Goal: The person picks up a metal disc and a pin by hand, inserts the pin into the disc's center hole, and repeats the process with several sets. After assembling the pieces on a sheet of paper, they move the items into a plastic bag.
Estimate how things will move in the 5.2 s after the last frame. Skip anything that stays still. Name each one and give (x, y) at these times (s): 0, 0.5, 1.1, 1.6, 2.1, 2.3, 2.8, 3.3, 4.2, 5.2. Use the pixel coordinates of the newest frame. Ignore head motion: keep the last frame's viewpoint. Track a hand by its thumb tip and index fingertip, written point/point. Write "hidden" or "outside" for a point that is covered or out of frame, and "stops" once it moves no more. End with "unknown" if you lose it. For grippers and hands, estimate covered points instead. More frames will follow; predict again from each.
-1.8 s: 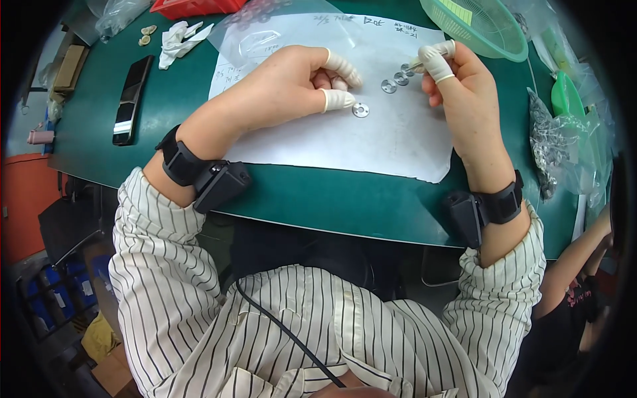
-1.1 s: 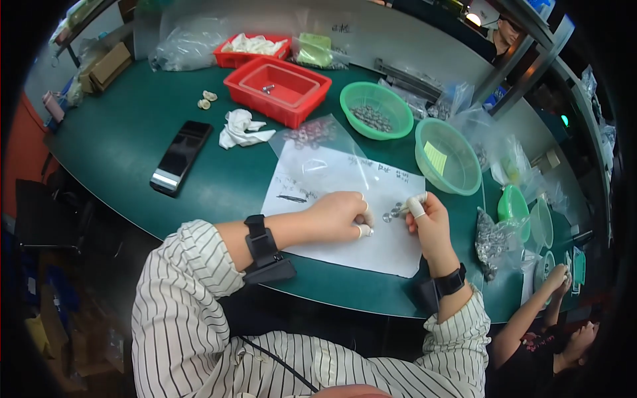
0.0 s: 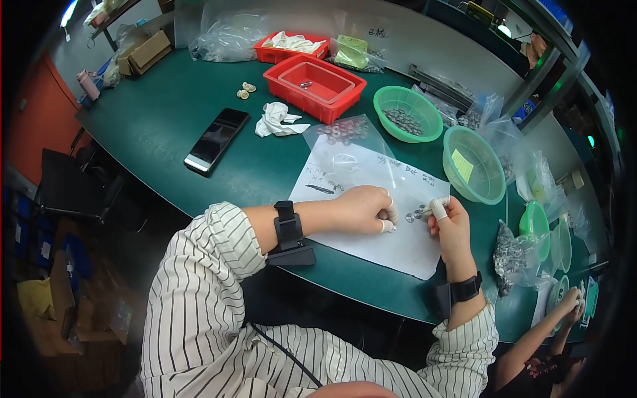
thin metal pin: (427, 211) (428, 212) (426, 210) (426, 207) (427, 210) (425, 216) (426, 210) (429, 211) (444, 93) (416, 215)
right hand: (432, 201)/(431, 208) (432, 204)/(432, 212) (431, 200)/(431, 209) (431, 201)/(430, 209) (432, 200)/(431, 207) (429, 206)/(428, 213) (431, 200)/(430, 208) (433, 199)/(432, 206) (433, 75)/(436, 66) (423, 207)/(421, 213)

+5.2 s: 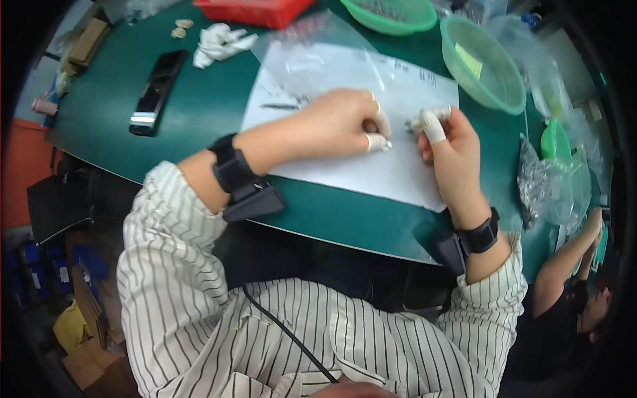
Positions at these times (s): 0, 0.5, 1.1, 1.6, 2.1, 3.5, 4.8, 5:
thin metal pin: (416, 126) (396, 150) (395, 148) (395, 147) hidden (416, 130) hidden hidden
right hand: (423, 116)/(422, 124) (402, 142)/(404, 141) (394, 144)/(402, 141) (399, 136)/(401, 133) (392, 137)/(401, 136) (419, 120)/(423, 123) (392, 141)/(401, 138) (392, 142)/(401, 139)

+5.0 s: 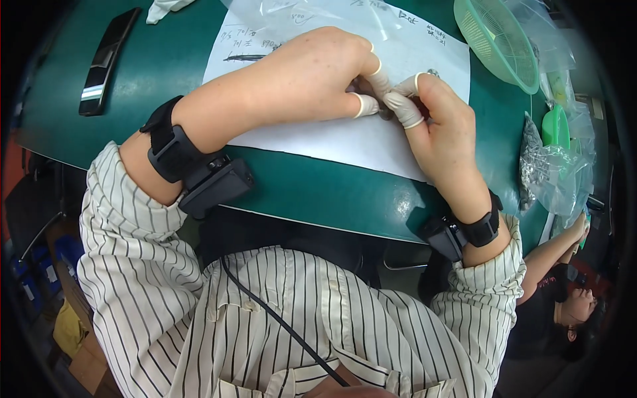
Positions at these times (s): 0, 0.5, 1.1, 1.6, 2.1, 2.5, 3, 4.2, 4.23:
small metal disc: (385, 112) (374, 113) (373, 115) (372, 116) (373, 113) (367, 115) (360, 118) hidden hidden
thin metal pin: hidden (382, 116) (380, 114) (378, 111) (388, 102) (395, 95) (405, 87) hidden hidden
left hand: (366, 103)/(373, 91) (359, 104)/(364, 96) (352, 101)/(363, 95) (353, 88)/(350, 86) (351, 83)/(348, 82) (351, 85)/(367, 78) (342, 114)/(355, 103) (349, 101)/(360, 90) (349, 100)/(360, 89)
right hand: (391, 97)/(401, 95) (388, 107)/(392, 106) (379, 114)/(390, 110) (383, 102)/(391, 99) (371, 106)/(386, 98) (374, 106)/(384, 101) (421, 73)/(415, 78) (376, 101)/(389, 95) (377, 101)/(390, 96)

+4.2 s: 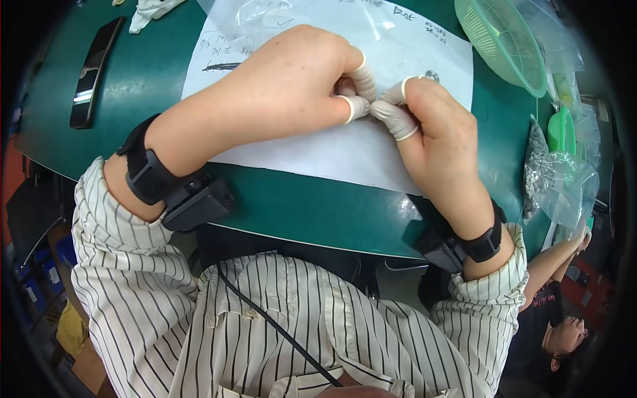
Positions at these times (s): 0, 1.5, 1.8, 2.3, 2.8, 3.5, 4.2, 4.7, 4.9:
thin metal pin: hidden (384, 117) hidden hidden hidden (414, 92) hidden hidden hidden
left hand: (349, 106)/(361, 94) (360, 106)/(359, 92) (346, 99)/(355, 89) (363, 101)/(364, 90) (360, 103)/(358, 90) (361, 110)/(363, 92) (356, 114)/(364, 103) (358, 110)/(366, 98) (356, 107)/(365, 96)
right hand: (380, 108)/(393, 102) (391, 104)/(398, 106) (383, 106)/(394, 106) (418, 96)/(425, 101) (395, 106)/(404, 105) (420, 83)/(422, 89) (401, 97)/(409, 98) (391, 111)/(403, 107) (386, 113)/(397, 108)

